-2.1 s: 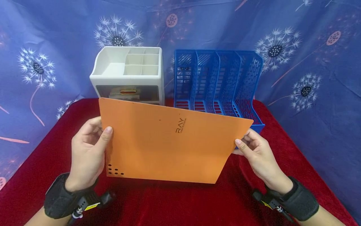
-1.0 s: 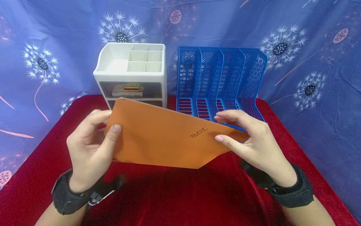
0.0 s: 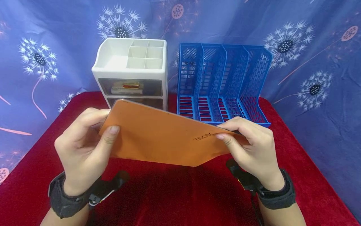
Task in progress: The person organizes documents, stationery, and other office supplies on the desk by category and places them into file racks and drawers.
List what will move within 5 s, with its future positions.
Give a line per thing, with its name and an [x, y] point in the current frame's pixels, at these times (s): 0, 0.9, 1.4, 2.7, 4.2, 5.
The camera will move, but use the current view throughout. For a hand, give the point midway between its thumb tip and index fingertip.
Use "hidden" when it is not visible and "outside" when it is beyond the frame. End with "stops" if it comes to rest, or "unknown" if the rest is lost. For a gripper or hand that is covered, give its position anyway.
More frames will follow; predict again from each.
orange file folder: [166, 137] [168, 112] [177, 87] [184, 83] [187, 102] [192, 98]
right hand: [221, 134] [238, 121] [251, 112] [253, 103] [238, 99] [246, 94]

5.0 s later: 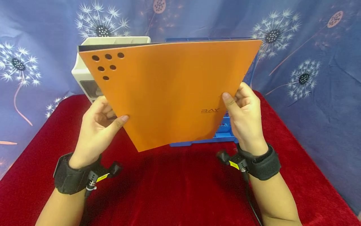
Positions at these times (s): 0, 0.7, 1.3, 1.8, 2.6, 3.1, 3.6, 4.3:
orange file folder: [171, 94] [138, 61] [111, 44] [136, 46] [155, 62] [161, 66] [167, 71] [167, 73]
left hand: [127, 108] [105, 96] [111, 85] [139, 77] [159, 84] [166, 88] [171, 89] [172, 92]
right hand: [227, 88] [240, 76] [244, 78] [245, 78] [242, 79] [240, 79] [239, 79] [235, 79]

